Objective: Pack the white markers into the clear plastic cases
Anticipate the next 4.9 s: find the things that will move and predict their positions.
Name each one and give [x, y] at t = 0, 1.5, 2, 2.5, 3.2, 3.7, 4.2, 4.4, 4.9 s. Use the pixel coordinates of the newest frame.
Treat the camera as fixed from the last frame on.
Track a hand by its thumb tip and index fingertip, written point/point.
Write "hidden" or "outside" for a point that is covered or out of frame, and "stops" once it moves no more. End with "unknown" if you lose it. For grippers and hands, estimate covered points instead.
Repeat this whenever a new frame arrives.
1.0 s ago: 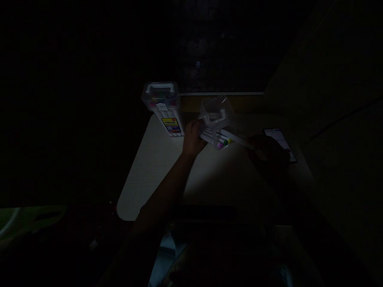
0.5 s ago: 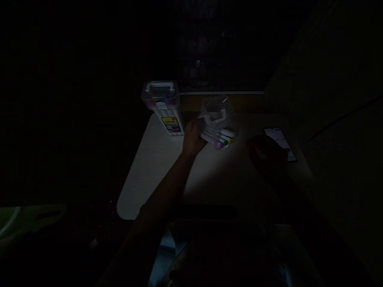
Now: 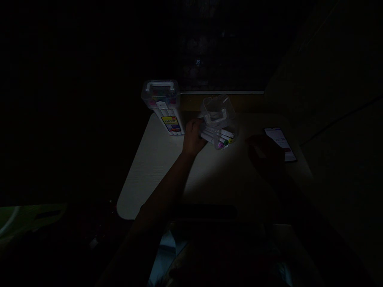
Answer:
clear plastic case with hinged lid: [215, 131] [218, 127] [220, 124] [219, 123] [216, 124] stops
small bunch of white markers: [215, 138] [220, 134] [220, 135] [219, 130] [215, 128] [215, 128] [214, 125] stops
left hand: [209, 135]/[204, 120] [216, 143]/[209, 119] [216, 144]/[209, 119] [218, 144]/[210, 121] [217, 143]/[211, 129] stops
right hand: [250, 147]/[243, 143] [233, 126]/[235, 104] unknown

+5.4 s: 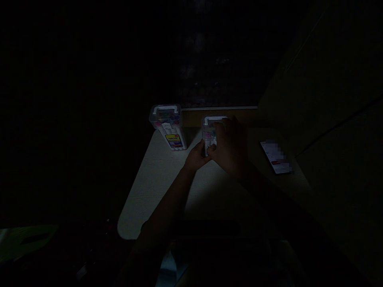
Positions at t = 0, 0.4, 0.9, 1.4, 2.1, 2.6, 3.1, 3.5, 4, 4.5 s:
clear plastic case with hinged lid: [213, 137] [213, 137] [214, 138] [214, 137] [227, 129] [246, 124] [246, 124] [246, 124] [249, 122] [249, 122]
clear plastic case with yellow label: [170, 130] [170, 130] [170, 130] [170, 130] [170, 130] [170, 130] [186, 133] [206, 133] stops
clear lid with white handle: [166, 112] [166, 112] [166, 112] [166, 112] [166, 112] [165, 114] [183, 117] [206, 118] stops
large bunch of white markers: [171, 132] [171, 132] [171, 132] [171, 132] [171, 132] [170, 131] [186, 134] [206, 135] stops
small bunch of white markers: [211, 140] [210, 140] [213, 141] [213, 141] [225, 134] hidden hidden hidden hidden hidden
right hand: [213, 144]/[213, 126] [216, 139]/[214, 125] [217, 137]/[213, 124] [210, 141]/[214, 126] [221, 129]/[227, 116] [238, 122]/[249, 110] [239, 121]/[251, 109] [240, 120]/[248, 110] [213, 137]/[208, 120] [210, 132]/[206, 128]

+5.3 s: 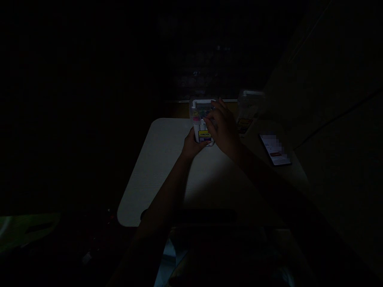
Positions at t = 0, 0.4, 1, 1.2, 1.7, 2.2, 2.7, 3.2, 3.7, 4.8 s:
clear plastic case with yellow label: [203, 125] [203, 125] [203, 125] [203, 125] [204, 125] [205, 125] [204, 128] [204, 129] [204, 128] [186, 127]
clear lid with white handle: [203, 108] [203, 107] [203, 108] [203, 108] [204, 108] [204, 107] [203, 107] [206, 108] [212, 103] [212, 134]
large bunch of white markers: [203, 127] [202, 127] [202, 126] [203, 126] [203, 126] [204, 127] [204, 127] [204, 127] [204, 126] [186, 124]
left hand: [211, 142]/[201, 127] [211, 142]/[201, 127] [211, 141]/[201, 127] [211, 141]/[201, 126] [211, 141]/[201, 126] [211, 142]/[201, 127] [211, 142]/[201, 127] [211, 142]/[201, 127] [211, 143]/[201, 127] [196, 141]/[185, 131]
right hand: [204, 120]/[202, 118] [205, 119]/[201, 118] [204, 119]/[201, 120] [203, 120]/[201, 122] [204, 125]/[201, 124] [208, 121]/[206, 120] [210, 115]/[207, 110] [212, 118]/[211, 105] [214, 116]/[218, 99] [215, 142]/[210, 130]

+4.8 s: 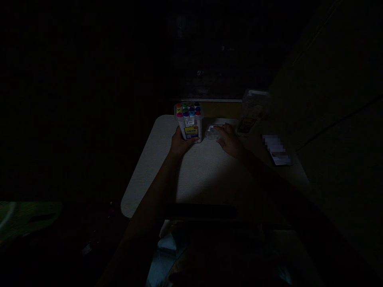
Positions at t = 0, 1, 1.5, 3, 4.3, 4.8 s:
clear plastic case with yellow label: [190, 124] [193, 127] [205, 140] [201, 144] hidden hidden
large bunch of white markers: [190, 121] [194, 124] [207, 141] [213, 147] [209, 149] [205, 151]
left hand: [199, 139]/[188, 128] [197, 140]/[185, 126] [196, 144]/[195, 130] [186, 149]/[193, 134] unknown
right hand: [217, 140]/[213, 128] [219, 138]/[213, 124] [217, 158]/[222, 126] [224, 157]/[223, 142] [214, 167]/[215, 144] [213, 169]/[216, 145]

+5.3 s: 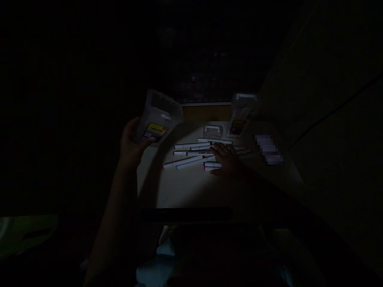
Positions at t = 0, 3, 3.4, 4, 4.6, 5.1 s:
clear plastic case with hinged lid: [241, 116] [241, 116] [241, 115] [230, 122] [212, 133] [211, 134]
clear plastic case with yellow label: [157, 120] [179, 119] stops
left hand: [156, 133]/[138, 117] [196, 150]/[191, 138] [192, 149]/[191, 142] [208, 145]/[197, 124] [215, 154]/[204, 134] [215, 155]/[204, 136]
right hand: [209, 173]/[210, 149] [238, 142]/[240, 135] [236, 124]/[244, 108] unknown

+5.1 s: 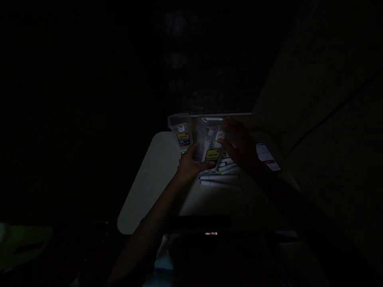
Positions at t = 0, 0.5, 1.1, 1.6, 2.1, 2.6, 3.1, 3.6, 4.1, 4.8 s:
clear plastic case with hinged lid: [211, 143] [210, 144] [209, 151] [206, 150] [204, 159] [205, 160] [199, 158] [199, 159] [198, 159] [195, 160]
small bunch of white markers: [210, 148] [209, 149] [207, 153] [204, 153] [207, 158] [209, 160] [202, 159] [203, 160] [203, 159] [211, 157]
left hand: [215, 163]/[205, 145] [210, 162]/[199, 144] [202, 168]/[196, 147] [199, 169]/[194, 147] [197, 172]/[195, 150] [197, 174]/[197, 151] [189, 171]/[193, 150] [190, 170]/[193, 151] [188, 170]/[193, 151] [187, 169]/[189, 151]
right hand: [220, 138]/[219, 131] [220, 144]/[224, 138] [226, 137]/[217, 130] [217, 163]/[213, 132] [231, 138]/[222, 130] [226, 132]/[215, 129] [208, 162]/[201, 156] [213, 165]/[206, 157] [209, 166]/[202, 158] [223, 164]/[221, 156]

